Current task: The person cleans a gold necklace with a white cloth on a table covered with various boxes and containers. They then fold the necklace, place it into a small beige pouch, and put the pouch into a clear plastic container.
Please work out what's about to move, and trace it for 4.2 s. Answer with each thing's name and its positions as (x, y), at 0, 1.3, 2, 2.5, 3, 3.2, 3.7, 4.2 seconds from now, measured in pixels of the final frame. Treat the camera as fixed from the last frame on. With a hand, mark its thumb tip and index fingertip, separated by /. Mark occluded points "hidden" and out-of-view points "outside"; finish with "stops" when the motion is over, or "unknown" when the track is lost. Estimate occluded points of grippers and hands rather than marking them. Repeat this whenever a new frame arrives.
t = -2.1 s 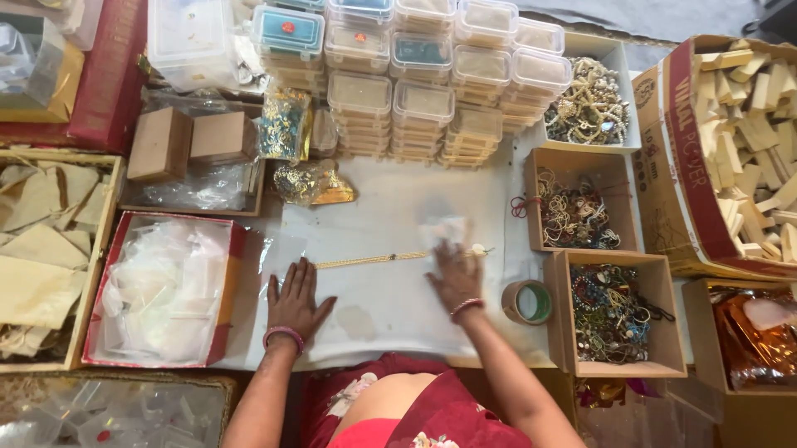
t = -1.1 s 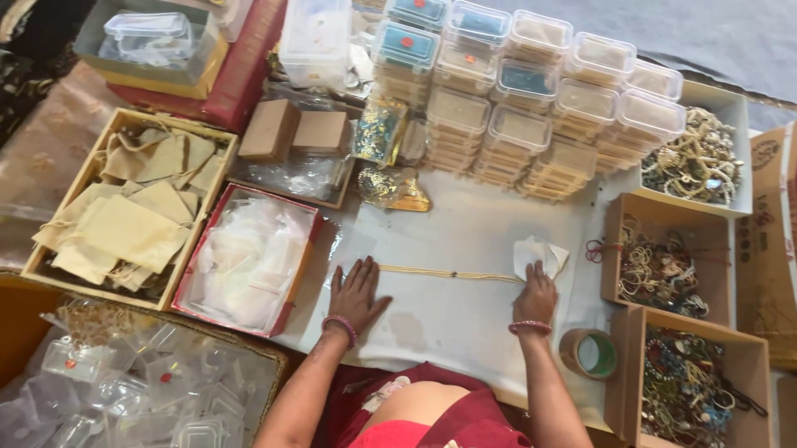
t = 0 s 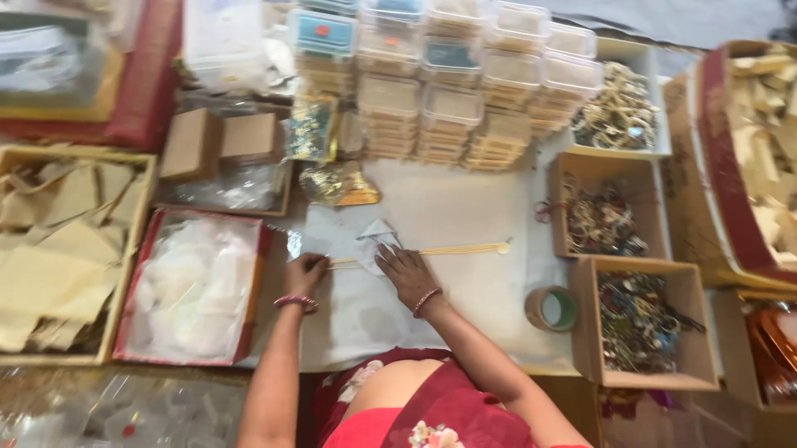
gold necklace: (426, 253) (426, 252) (436, 261) (438, 272) (456, 256) (454, 260) (446, 263) (447, 265)
white cloth: (377, 245) (515, 247) (518, 255) (531, 265) (543, 272) stops
left hand: (326, 261)/(325, 259) (414, 264)/(414, 254) (418, 258)/(419, 260) (417, 267)/(414, 259) (442, 248)/(449, 228) (444, 245)/(453, 223) (433, 232)/(445, 214) (431, 234)/(444, 216)
right hand: (398, 274)/(378, 256) (509, 271)/(518, 251) (459, 253)/(459, 241) (529, 234)/(536, 227) (456, 243)/(455, 231) (458, 245)/(455, 235) (449, 244)/(452, 241) (442, 251)/(447, 240)

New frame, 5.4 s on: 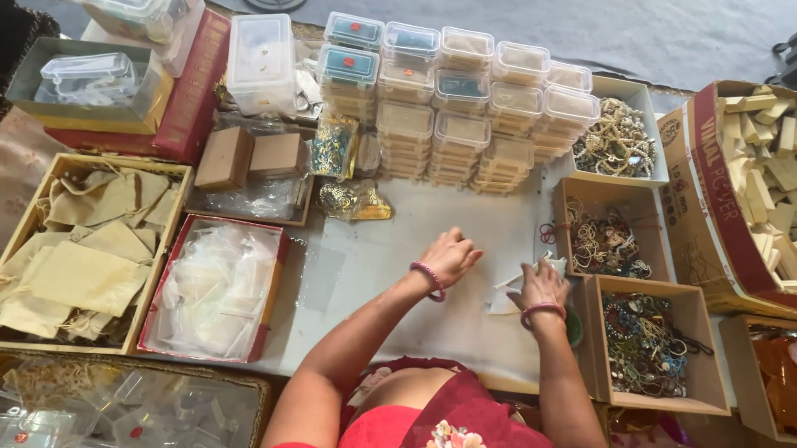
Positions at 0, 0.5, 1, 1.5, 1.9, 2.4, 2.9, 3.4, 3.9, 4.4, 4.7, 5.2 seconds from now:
gold necklace: hidden (416, 266) (401, 273) (399, 277) (404, 269) (363, 271) (398, 264) (414, 270) (412, 275) (412, 287) (397, 287) (390, 260)
white cloth: (526, 285) (522, 277) (453, 239) (445, 250) (502, 257) stops
left hand: (479, 254)/(469, 255) (385, 268)/(382, 278) (364, 275)/(370, 287) (361, 278)/(366, 289) (370, 271)/(367, 276) (353, 267)/(354, 279) (354, 281)/(356, 299) (368, 279)/(371, 286) (369, 280)/(377, 295) (371, 264)/(376, 262) (385, 284)/(386, 292) (380, 244)/(388, 241)
right hand: (510, 293)/(525, 259) (488, 284)/(494, 264) (455, 263)/(445, 255) (458, 282)/(437, 260) (459, 259)/(454, 234) (374, 269)/(372, 269) (439, 244)/(444, 240) (364, 294)/(357, 265) (379, 287)/(380, 286) (375, 287)/(376, 283) (391, 289)/(393, 287) (389, 269)/(387, 283)

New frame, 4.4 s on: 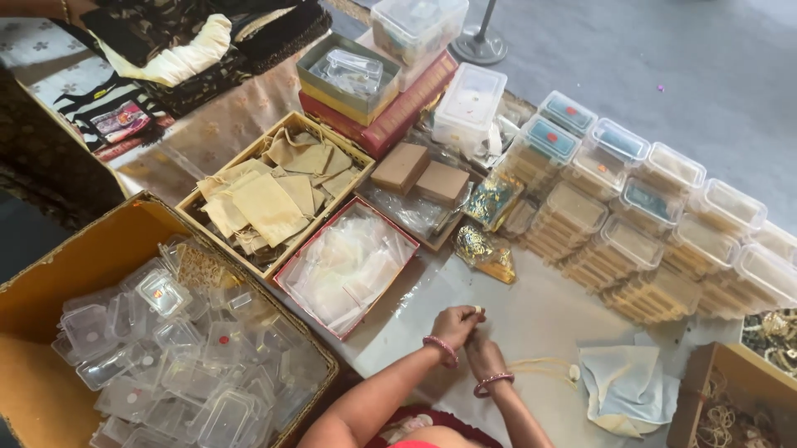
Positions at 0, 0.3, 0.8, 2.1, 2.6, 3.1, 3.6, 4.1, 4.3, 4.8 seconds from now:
gold necklace: (504, 357) (490, 348) (498, 319) (485, 315) (491, 319) (491, 317) (497, 326) (483, 319) stops
left hand: (478, 314)/(483, 314) (481, 338)/(477, 347) (499, 301)/(506, 302) (486, 301)/(481, 309) (493, 321)/(494, 322) (488, 319)/(488, 318) (493, 318)/(492, 326) (481, 316)/(473, 317) (481, 321)/(482, 317) (482, 312)/(486, 314)
right hand: (467, 335)/(469, 333) (485, 347)/(487, 346) (490, 327)/(482, 338) (485, 323)/(485, 313) (506, 313)/(492, 306) (500, 321)/(496, 312) (520, 319)/(499, 304) (493, 327)/(489, 315) (504, 322)/(491, 316) (493, 326)/(490, 323)

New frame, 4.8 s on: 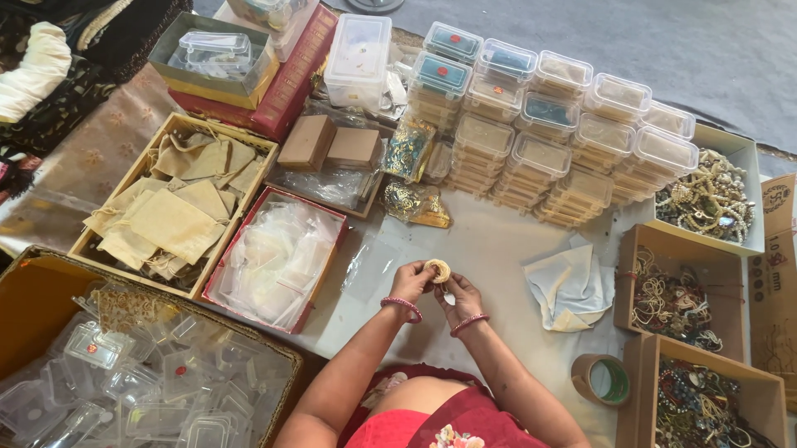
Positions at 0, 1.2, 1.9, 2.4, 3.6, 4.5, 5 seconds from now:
gold necklace: (438, 273) (434, 270) (438, 266) (439, 269) (458, 286) (454, 292) (457, 295)
left hand: (433, 266)/(439, 266) (438, 274)/(438, 268) (429, 271)/(430, 258) (444, 288)/(417, 247) (262, 203)/(259, 204) (317, 203)/(312, 191) (332, 230)/(340, 227)
right hand: (448, 275)/(445, 273) (441, 280)/(438, 263) (440, 270)/(442, 259) (443, 272)/(439, 264) (463, 283)/(458, 276) (458, 288)/(452, 279) (463, 291)/(456, 282)

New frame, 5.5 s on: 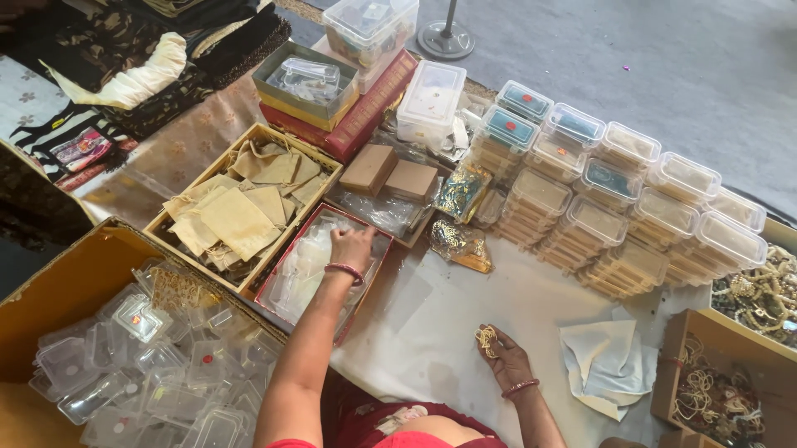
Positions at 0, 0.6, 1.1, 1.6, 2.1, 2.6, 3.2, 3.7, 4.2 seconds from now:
gold necklace: (487, 340) (487, 341) (487, 339) (488, 341) (481, 336) (485, 314) (485, 320) (494, 323) (481, 312)
small clear plastic bag: hidden hidden (333, 234) (333, 221) (358, 199) (482, 299) (480, 305) (476, 314) (481, 311)
left hand: (364, 240)/(372, 232) (361, 256)/(358, 241) (321, 233)/(319, 226) (319, 217)/(313, 219) (351, 210)/(352, 206) (481, 303)/(475, 262) (473, 299)/(475, 268) (480, 332)/(482, 300) (478, 323)/(480, 302)
right hand: (493, 339)/(487, 327) (493, 339)/(487, 326) (493, 338)/(488, 325) (494, 339)/(488, 327) (485, 333)/(480, 323) (485, 304)/(489, 293) (490, 308)/(487, 299) (492, 313)/(487, 308) (479, 315)/(488, 307)

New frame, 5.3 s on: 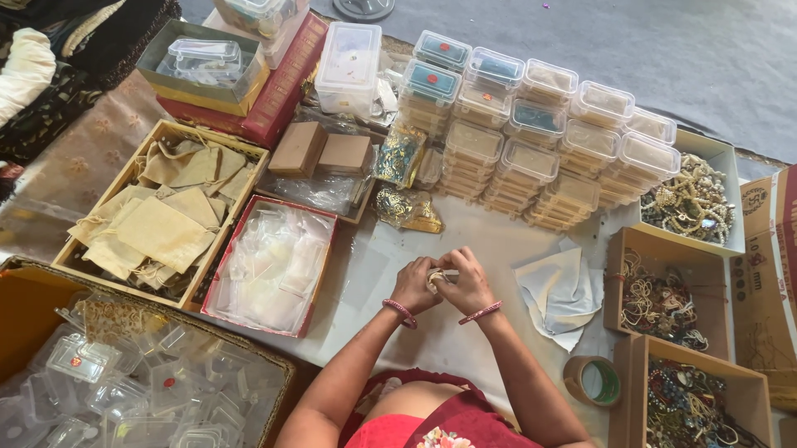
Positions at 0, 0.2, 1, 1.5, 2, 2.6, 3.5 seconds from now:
gold necklace: (435, 280) (437, 279) (459, 291) (465, 304) (464, 305) hidden hidden
small clear plastic bag: (437, 280) (437, 281) (461, 287) (460, 288) (463, 296) (450, 314) hidden
left hand: (439, 290)/(436, 268) (445, 290)/(440, 267) (464, 293)/(464, 269) (460, 299)/(469, 271) (417, 290)/(407, 266) (447, 309)/(438, 309) (433, 309)/(428, 279)
right hand: (438, 278)/(442, 264) (438, 279)/(440, 270) (503, 290)/(504, 273) (479, 305)/(483, 262) (460, 309)/(480, 277) (448, 342)/(460, 303) (457, 312)/(458, 288)

